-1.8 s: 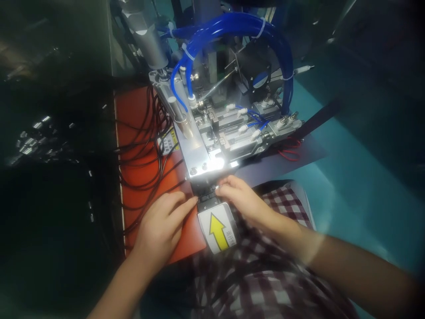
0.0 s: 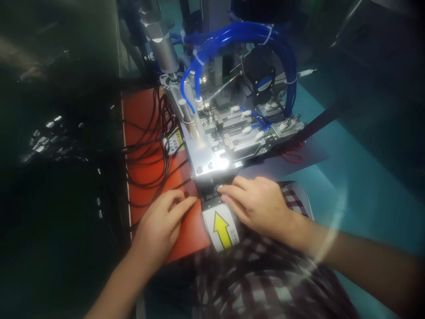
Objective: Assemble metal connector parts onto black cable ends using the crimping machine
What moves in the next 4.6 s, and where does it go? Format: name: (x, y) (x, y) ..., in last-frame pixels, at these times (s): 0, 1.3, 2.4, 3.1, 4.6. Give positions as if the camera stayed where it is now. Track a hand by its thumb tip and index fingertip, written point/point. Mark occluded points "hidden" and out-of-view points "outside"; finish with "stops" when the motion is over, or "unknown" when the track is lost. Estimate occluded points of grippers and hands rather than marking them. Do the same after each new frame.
black cable with stripped end: (201, 198) (194, 201) (193, 202) (192, 203) (190, 204)
left hand: (180, 209)/(195, 200) (170, 214)/(187, 205) (171, 214)/(186, 204) (169, 215)/(186, 205) (166, 214)/(184, 208)
right hand: (224, 196)/(221, 192) (230, 183)/(229, 192) (228, 182)/(236, 195) (209, 214)/(209, 212) (246, 200)/(229, 185)

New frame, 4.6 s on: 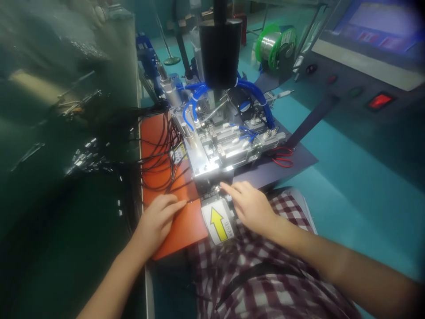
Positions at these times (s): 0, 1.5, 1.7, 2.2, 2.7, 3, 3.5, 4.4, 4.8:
black cable with stripped end: (191, 201) (185, 187) (187, 185) (188, 184) (189, 184) (168, 203) stops
black cable with stripped end: hidden hidden hidden (184, 292) (180, 311) (192, 288) (227, 255) (220, 219) (222, 221)
left hand: (173, 209)/(187, 205) (175, 191)/(184, 190) (176, 191)/(185, 190) (179, 190)/(187, 189) (180, 190)/(186, 190) (177, 195)/(179, 189) (228, 263)/(237, 262) (219, 227)/(223, 224) (223, 223)/(222, 222)
right hand: (238, 198)/(223, 185) (257, 246)/(246, 246) (254, 255)/(244, 255) outside/(206, 317) outside (225, 286)/(229, 308) (234, 249)/(240, 267) (226, 218)/(230, 226) (228, 221)/(232, 229)

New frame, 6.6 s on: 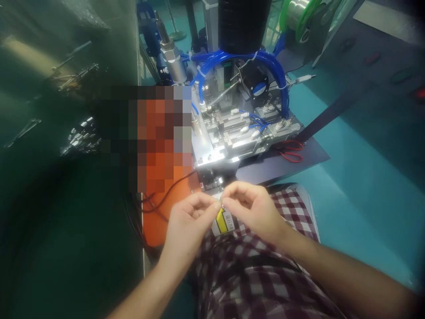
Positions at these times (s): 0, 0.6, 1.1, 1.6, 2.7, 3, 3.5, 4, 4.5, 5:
black cable with stripped end: (220, 203) (219, 201) (218, 201) (217, 200) (217, 201) (218, 200) (218, 198) (220, 194) (221, 183) (223, 183)
left hand: (222, 202)/(217, 210) (219, 201)/(214, 211) (219, 200)/(215, 211) (216, 201)/(212, 214) (217, 202)/(214, 214) (217, 201)/(213, 212) (216, 200)/(213, 212) (220, 194)/(216, 206) (222, 184)/(219, 194) (224, 184)/(220, 191)
right hand: (223, 202)/(223, 205) (223, 201)/(227, 207) (219, 200)/(222, 203) (220, 199)/(223, 206) (218, 201)/(220, 205) (222, 202)/(225, 207) (224, 196)/(226, 204) (225, 191)/(225, 201) (221, 183)/(224, 186) (223, 180)/(228, 189)

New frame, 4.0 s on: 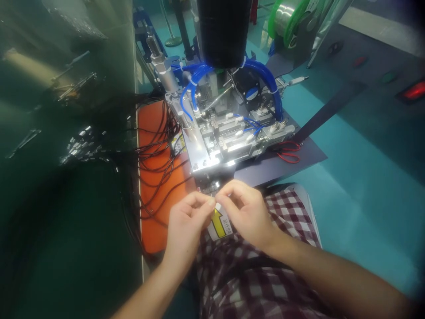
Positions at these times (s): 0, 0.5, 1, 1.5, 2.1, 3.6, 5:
black cable with stripped end: (215, 199) (217, 188) (218, 188) (213, 191) (213, 186) (214, 190) (222, 204)
left hand: (216, 200)/(212, 211) (217, 189)/(215, 199) (219, 189)/(216, 196) (212, 193)/(211, 196) (211, 190)/(211, 192) (210, 196)/(212, 196) (218, 207)/(223, 209)
right hand: (220, 196)/(221, 207) (217, 188)/(220, 191) (218, 186)/(224, 195) (216, 183)/(224, 193) (217, 184)/(218, 188) (220, 188)/(219, 188) (221, 192)/(227, 203)

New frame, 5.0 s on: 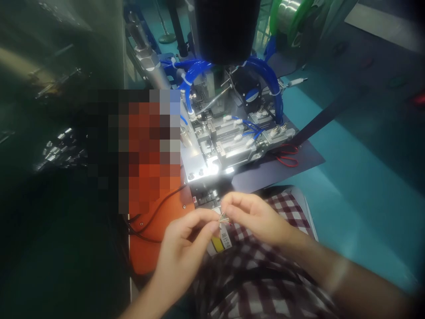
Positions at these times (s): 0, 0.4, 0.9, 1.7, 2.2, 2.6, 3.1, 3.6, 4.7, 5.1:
black cable with stripped end: (221, 221) (220, 219) (220, 222) (224, 232) (220, 226) (209, 211) (213, 201) (214, 199) (208, 196) (210, 195)
left hand: (217, 223)/(222, 226) (216, 223)/(220, 226) (217, 223)/(222, 226) (224, 235)/(227, 239) (220, 230)/(220, 242) (207, 210)/(205, 219) (213, 201)/(210, 207) (213, 199)/(210, 205) (195, 205)/(208, 199) (195, 206)/(209, 198)
right hand: (220, 207)/(226, 219) (221, 207)/(223, 217) (222, 218)/(224, 220) (221, 219)/(228, 227) (221, 222)/(226, 228) (214, 214)/(217, 217) (214, 206)/(224, 215) (214, 202)/(217, 208) (216, 193)/(222, 197) (217, 192)/(222, 197)

